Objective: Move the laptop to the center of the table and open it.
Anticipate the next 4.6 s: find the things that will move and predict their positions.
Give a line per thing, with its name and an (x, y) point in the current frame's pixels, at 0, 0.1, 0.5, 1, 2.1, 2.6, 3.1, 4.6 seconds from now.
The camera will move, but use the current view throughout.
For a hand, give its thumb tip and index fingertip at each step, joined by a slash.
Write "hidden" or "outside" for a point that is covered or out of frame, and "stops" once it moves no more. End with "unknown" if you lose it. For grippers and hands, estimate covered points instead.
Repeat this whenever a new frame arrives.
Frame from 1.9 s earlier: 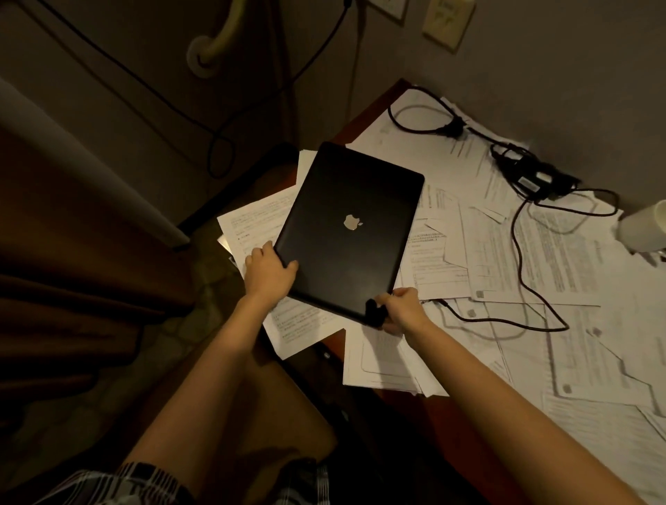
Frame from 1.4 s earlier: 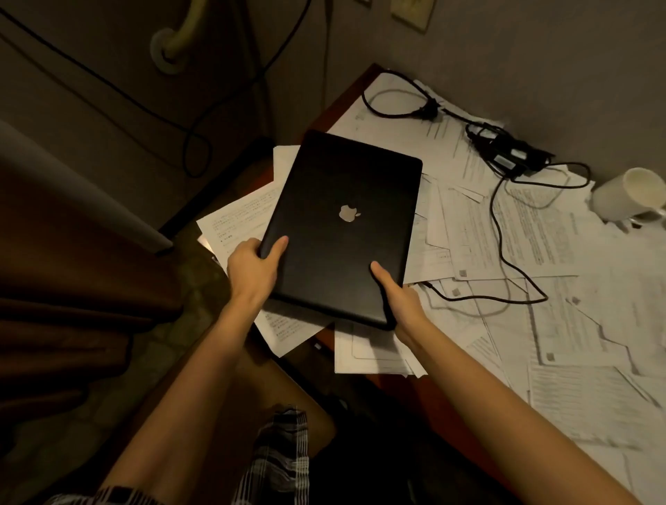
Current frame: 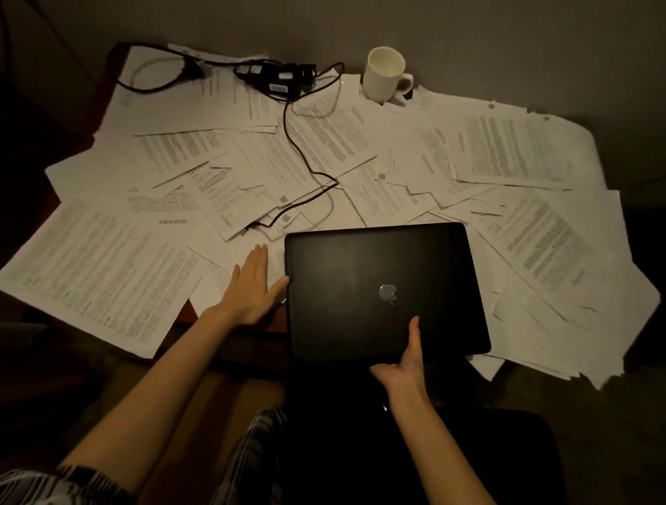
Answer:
black laptop: (383, 293) (392, 295) (430, 287) (452, 303) (551, 293) (479, 228) (365, 142) (233, 132)
loose printed paper sheets: (234, 273) (236, 276) (248, 268) (256, 260) (283, 269) stops
overlapping printed paper sheets: (432, 238) (432, 238) (432, 238) (432, 238) (409, 243) (426, 242) (445, 240) (430, 221)
left hand: (288, 274)/(262, 245) (292, 284)/(271, 252) (301, 285)/(278, 240) (304, 260)/(278, 230) (433, 225)/(419, 205) (401, 246)/(396, 234) (324, 214)/(324, 213) (229, 224)/(225, 227)
right hand: (406, 309)/(379, 317) (415, 313)/(387, 318) (445, 315)/(438, 327) (472, 324)/(450, 331) (486, 336)/(541, 326) (484, 263)/(463, 264) (397, 278)/(421, 250) (325, 243)/(334, 207)

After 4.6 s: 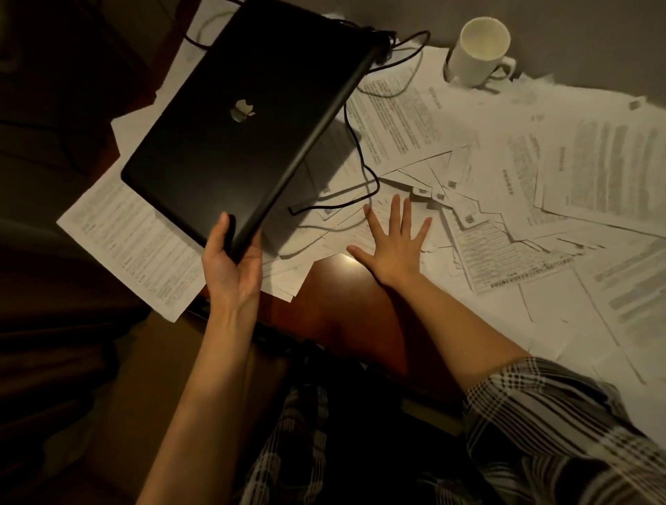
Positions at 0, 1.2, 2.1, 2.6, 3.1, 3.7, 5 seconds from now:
black laptop: (250, 117) (93, 192) (344, 229) (439, 229) (360, 179) (302, 137) (279, 186)
loose printed paper sheets: (286, 266) (226, 244) (233, 255) (237, 261) stops
overlapping printed paper sheets: (473, 250) (479, 264) (510, 292) (573, 293) (512, 271) (499, 252) (531, 373)
left hand: (237, 213)/(232, 215) (104, 289)/(104, 284) (300, 331)/(296, 300) (363, 305)/(362, 289) (306, 267)/(301, 269) (260, 232)/(259, 236) (243, 282)/(237, 279)
right hand: (349, 244)/(370, 205) (251, 254)/(259, 223) (434, 334)/(442, 304) (471, 309)/(478, 295) (395, 283)/(399, 252) (407, 252)/(384, 215) (437, 208)/(426, 200)

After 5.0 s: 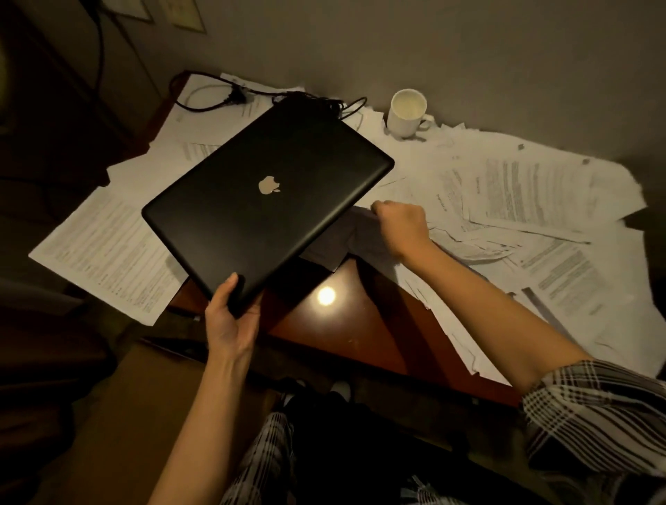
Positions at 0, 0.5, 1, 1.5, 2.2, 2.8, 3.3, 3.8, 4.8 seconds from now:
black laptop: (268, 196) (292, 166) (318, 234) (361, 320) (345, 311) (346, 310) (347, 309) (350, 308) (355, 288)
blank white paper sheet: (359, 237) (482, 162) (467, 193) stops
left hand: (240, 273)/(237, 267) (257, 255)/(256, 246) (262, 298)/(270, 283) (292, 337)/(286, 322) (287, 366)/(257, 299) (280, 360)/(264, 290) (284, 361)/(267, 294) (288, 355)/(240, 290) (275, 359)/(267, 281)
right hand: (386, 215)/(378, 211) (528, 200)/(526, 200) (478, 229)/(442, 244) (427, 343)/(431, 350) (404, 321)/(411, 334) (336, 378)/(330, 321) (328, 378)/(324, 325) (339, 375)/(326, 334) (389, 251)/(373, 229)

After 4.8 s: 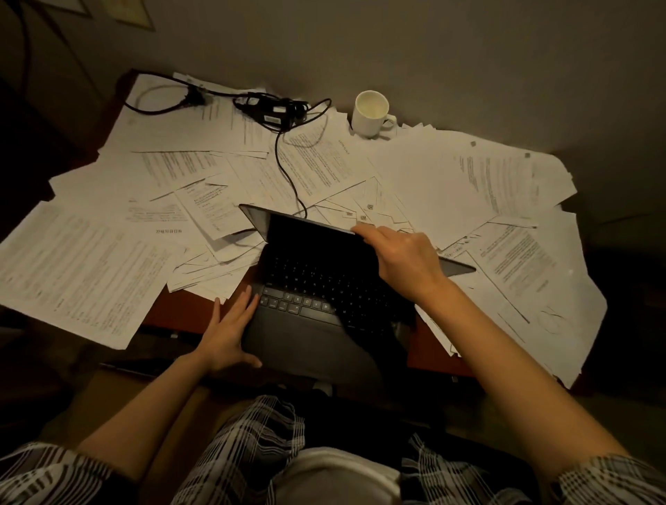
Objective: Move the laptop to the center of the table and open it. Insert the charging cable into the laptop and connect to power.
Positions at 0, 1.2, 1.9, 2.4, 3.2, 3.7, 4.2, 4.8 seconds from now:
black laptop: (338, 286) (341, 259) stops
black charging cable with adapter: (289, 182) (289, 182) (278, 129) (362, 75) (435, 187) (431, 188) (420, 183) (419, 185)
left hand: (266, 366)/(249, 288) (269, 296)/(258, 274) (245, 116)/(245, 125) (392, 78)/(405, 64) (495, 218)/(497, 212) (406, 334)/(417, 316) (390, 345)/(421, 316) (405, 334)/(421, 320)
right hand: (374, 249)/(358, 228) (372, 197)/(383, 143) (351, 246)/(337, 241) (388, 92)/(369, 98) (507, 243)/(501, 250) (445, 300)/(448, 299) (418, 296)/(418, 296) (416, 298)/(414, 296)

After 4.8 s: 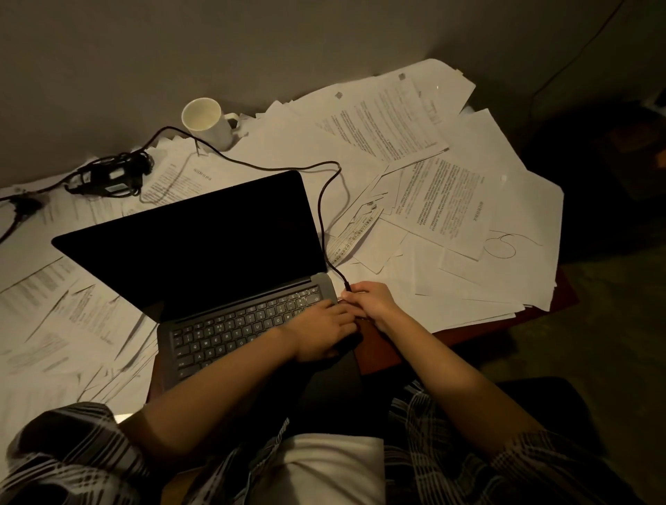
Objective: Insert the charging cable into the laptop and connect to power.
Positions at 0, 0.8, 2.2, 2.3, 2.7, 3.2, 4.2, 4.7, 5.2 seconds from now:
black laptop: (239, 304) (240, 301) (220, 293) (220, 292) (219, 299) (219, 307) (230, 308) (222, 315) (219, 327)
left hand: (341, 347)/(355, 320) (313, 333)/(327, 298) (314, 310)/(325, 293) (314, 311)/(324, 294) (312, 329)/(323, 312) (313, 338)/(324, 319) (262, 233)/(246, 160) (221, 243)/(218, 231) (219, 276)/(222, 263)
right hand: (343, 297)/(343, 294) (341, 295)/(344, 293) (326, 241)/(326, 248) (333, 243)/(332, 249) (317, 254)/(314, 264) (316, 241)/(316, 251) (324, 262)/(318, 270) (328, 258)/(322, 265) (328, 246)/(322, 253)

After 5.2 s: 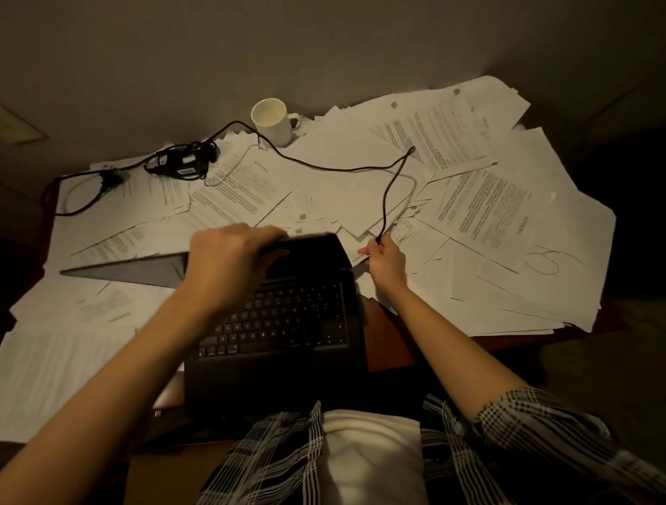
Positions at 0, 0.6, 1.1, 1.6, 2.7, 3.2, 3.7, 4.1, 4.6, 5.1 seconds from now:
black laptop: (271, 297) (277, 297) (290, 286) (289, 285) (282, 280) (282, 277) (275, 266) (274, 264) (273, 263) (278, 268)
black charging cable with adapter: (359, 170) (355, 170) (371, 175) (372, 179) (384, 179) (371, 174) (376, 175) (375, 176) (372, 175) (368, 174)
left hand: (286, 244)/(287, 236) (278, 238)/(276, 222) (346, 213)/(345, 196) (327, 192)/(323, 179) (369, 273)/(380, 259) (364, 289)/(381, 280) (367, 288)/(376, 284) (365, 289)/(378, 284) (362, 281)/(373, 282) (355, 279)/(372, 276)
right hand: (371, 241)/(365, 247) (377, 250)/(372, 259) (382, 282)/(378, 293) (380, 285)/(380, 288) (396, 274)/(392, 280) (379, 286)/(383, 286) (387, 288)/(386, 283) (383, 292)/(383, 288) (375, 287)/(380, 286) (379, 282)/(379, 279)

